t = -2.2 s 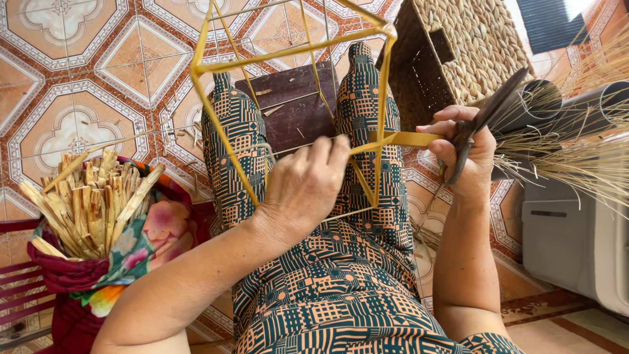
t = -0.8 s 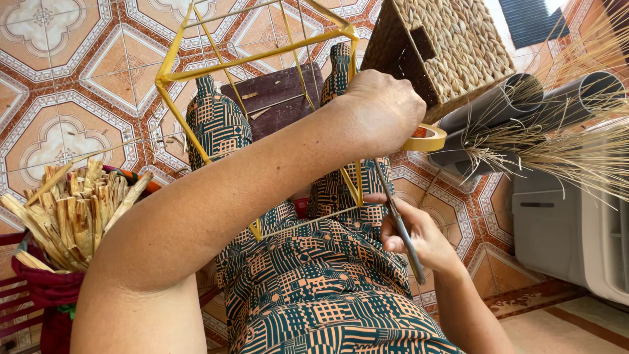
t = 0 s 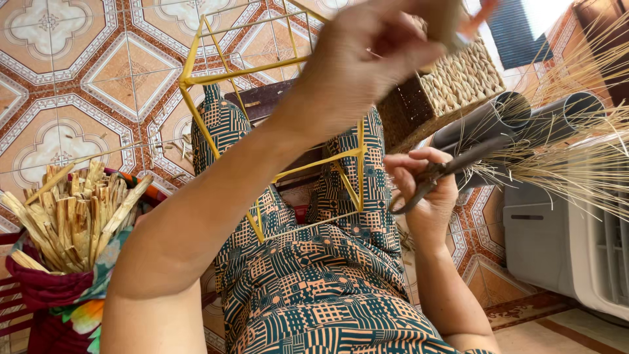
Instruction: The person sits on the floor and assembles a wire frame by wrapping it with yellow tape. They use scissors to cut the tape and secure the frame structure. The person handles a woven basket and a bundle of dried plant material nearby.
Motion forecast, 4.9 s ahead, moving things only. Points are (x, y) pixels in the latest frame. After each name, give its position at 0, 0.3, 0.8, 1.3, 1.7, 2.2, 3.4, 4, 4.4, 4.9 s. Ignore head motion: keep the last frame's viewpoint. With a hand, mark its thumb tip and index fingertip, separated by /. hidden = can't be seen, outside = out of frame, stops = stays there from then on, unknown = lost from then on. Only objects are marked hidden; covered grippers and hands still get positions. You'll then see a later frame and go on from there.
yellow-taped wire frame: (270, 103) (283, 106) (295, 113) (264, 63) (266, 68) (261, 59) (273, 59) (261, 55) (263, 58) (258, 63)
roll of yellow tape: (452, 18) (170, 12) (66, 170) (143, 193) (306, 231) (325, 166) (365, 147) (402, 99) (382, 102) (379, 105)
large dark metal scissors: (447, 169) (400, 136) (405, 158) (405, 24) (392, 170) (415, 152) (452, 108) (463, 73) (440, 79) (435, 82)
left hand: (433, 56)/(445, 33) (200, 83)/(187, 58) (108, 206)/(92, 195) (161, 259)/(150, 230) (243, 275)/(243, 245) (216, 174)/(190, 142) (244, 163)/(236, 147) (236, 161)/(220, 138) (268, 156)/(258, 146) (358, 121)/(352, 99)
right hand: (392, 173)/(408, 155) (363, 149)/(372, 125) (365, 168)/(372, 141) (369, 44)/(372, 17) (365, 193)/(364, 159) (379, 183)/(370, 142) (424, 150)/(411, 110) (423, 98)/(428, 66) (408, 104)/(410, 71) (401, 106)/(405, 73)

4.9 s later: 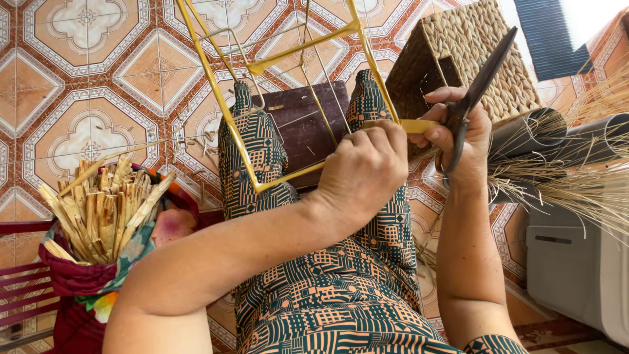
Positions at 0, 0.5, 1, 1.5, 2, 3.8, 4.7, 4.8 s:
yellow-taped wire frame: (285, 79) (272, 63) (274, 69) (275, 68) (288, 79) hidden (309, 108) (313, 107)
roll of yellow tape: (405, 127) (424, 134) (442, 117) (447, 113) hidden (214, 177) (323, 187) (323, 185)
large dark metal scissors: (465, 108) (480, 119) (418, 225) (411, 191) (475, 149) hidden (375, 168) (372, 166)
left hand: (383, 144)/(378, 122) (416, 135)/(413, 115) (410, 142)/(424, 120) (412, 136)/(426, 115) outside/(342, 5) (219, 219)/(217, 198) (263, 182)/(253, 152) (266, 179)/(257, 153)
right hand: (428, 131)/(434, 96) (437, 138)/(454, 104) (419, 256)/(393, 213) (406, 221)/(386, 193) (415, 145)/(436, 132) unknown

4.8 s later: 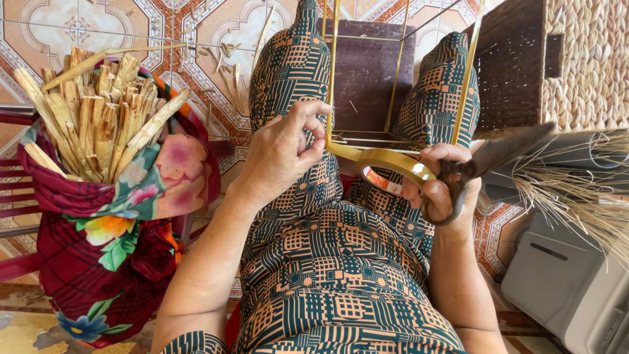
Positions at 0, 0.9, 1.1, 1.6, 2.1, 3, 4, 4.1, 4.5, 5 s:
yellow-taped wire frame: (401, 64) (392, 67) (399, 62) (389, 51) (379, 48) (374, 38) (385, 40) (391, 40) (411, 52) (437, 72)
roll of yellow tape: (395, 173) (497, 152) (485, 146) (479, 139) (472, 137) (494, 140) outside outside (188, 55) (202, 139)
large dark metal scissors: (472, 170) (532, 157) (504, 148) (495, 147) (488, 156) (472, 237) (470, 146) (472, 129) (572, 83) outside
left hand: (320, 143)/(322, 110) (333, 144)/(320, 105) (339, 149)/(336, 118) (353, 150)/(362, 139) (438, 154)/(422, 144) (458, 148)/(476, 137) (443, 4)/outside (377, 20)/outside (221, 105)/(199, 83) (225, 209)/(204, 166)
right hand: (429, 185)/(430, 151) (497, 169)/(522, 133) (480, 159)/(508, 128) (468, 154)/(505, 129) (464, 157)/(500, 139) (458, 250)/(448, 207) (453, 144)/(473, 136) (443, 133)/(462, 121) (509, 85)/(530, 72) outside

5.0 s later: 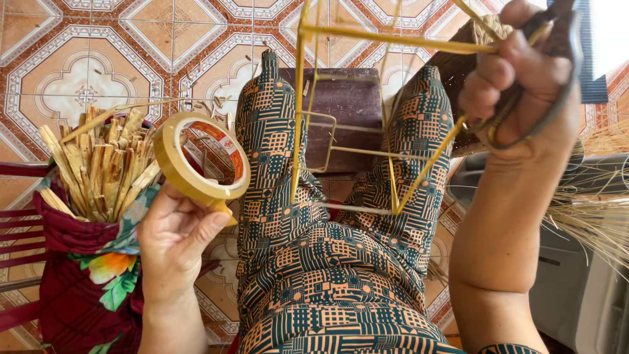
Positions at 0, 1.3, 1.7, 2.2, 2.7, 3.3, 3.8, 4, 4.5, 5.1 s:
yellow-taped wire frame: (378, 93) (411, 112) (413, 113) (394, 115) (387, 117) (380, 116) (371, 116) (358, 101) (353, 95) (381, 113)
roll of yellow tape: (202, 158) (415, 190) (429, 196) (487, 199) (454, 181) (464, 193) (494, 215) (492, 202) (487, 171) outside
large dark metal scissors: (555, 39) (520, 216) (540, 204) (547, 227) (505, 201) (523, 210) (540, 226) (552, 258) (432, 231) (487, 214)
left hand: (222, 215)/(204, 181) (343, 132)/(338, 120) (353, 154)/(344, 146) (348, 158)/(341, 149) (388, 174)/(413, 157) (419, 191)/(417, 179) (464, 209)/(471, 196) (457, 179)/(464, 165) (472, 167)/(479, 152) (604, 114)/(602, 97)
right hand: (519, 39)/(520, 32) (466, 232)/(466, 193) (504, 238)/(487, 191) (502, 225)/(522, 197) (470, 203)/(485, 178) (481, 209)/(502, 183) (486, 218)/(522, 205) (482, 239)/(514, 229) (428, 263)/(405, 225) (455, 206)/(463, 194)

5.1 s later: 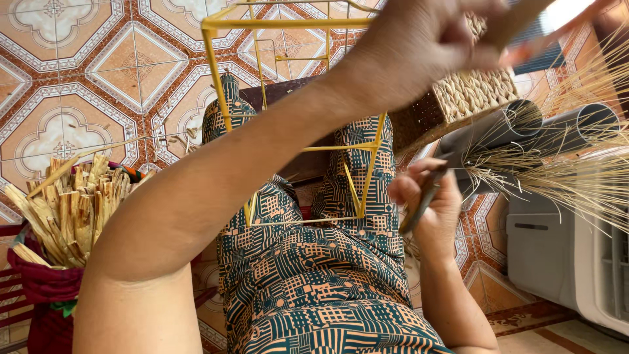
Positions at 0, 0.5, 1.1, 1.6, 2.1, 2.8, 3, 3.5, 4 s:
yellow-taped wire frame: (300, 103) (310, 94) (283, 103) (287, 115) (299, 107) (302, 113) (301, 116) (300, 115) (292, 83)
roll of yellow tape: (541, 25) (112, 46) (274, 257) (328, 229) (331, 209) (441, 180) (423, 167) (399, 169) (402, 149)
large dark metal scissors: (432, 182) (430, 92) (407, 203) (394, 232) (397, 196) (503, 190) (472, 175) (442, 171) (463, 146)
left hand: (492, 62)/(488, 48) (161, 112)/(147, 91) (245, 320)/(250, 292) (249, 226)/(236, 206) (270, 205)/(256, 186) (269, 212)/(249, 195) (268, 215)/(246, 201) (313, 207)/(324, 185) (336, 172)/(343, 142)
right hand: (402, 180)/(408, 168) (381, 112)/(397, 95) (372, 236)/(374, 191) (367, 256)/(363, 218) (370, 218)/(369, 183) (460, 200)/(478, 170) (435, 183)/(451, 153) (410, 176)/(425, 150) (424, 156)/(440, 129)

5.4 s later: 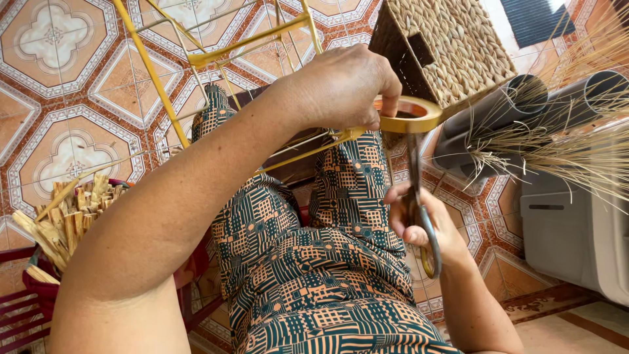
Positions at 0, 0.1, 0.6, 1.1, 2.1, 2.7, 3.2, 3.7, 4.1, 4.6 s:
yellow-taped wire frame: (236, 64) (234, 70) (238, 64) (256, 81) (272, 56) (246, 47) (265, 49) (269, 67) (256, 51) (269, 66)
roll of yellow tape: (403, 113) (401, 118) (409, 108) (264, 14) (187, 163) (273, 128) (270, 107) (379, 87) (359, 74) (343, 75)
large dark metal scissors: (416, 202) (411, 205) (381, 187) (388, 157) outside (333, 121) (325, 91) (415, 93) (385, 85) (370, 82)
left hand: (373, 131)/(389, 115) (373, 131)/(388, 116) (380, 126)/(393, 109) (245, 13)/(243, 15) (185, 210)/(180, 190) (211, 119)/(193, 85) (225, 109)/(212, 108) (226, 113)/(208, 114) (230, 111)/(221, 102) (289, 103)/(289, 99)
right hand: (411, 239)/(394, 196) (407, 244)/(384, 204) (374, 211)/(353, 185) (357, 154)/(376, 133) outside (297, 149)/(302, 119) (292, 116)/(300, 89) (386, 104)/(399, 80) (362, 93)/(380, 66) (348, 91)/(361, 72)

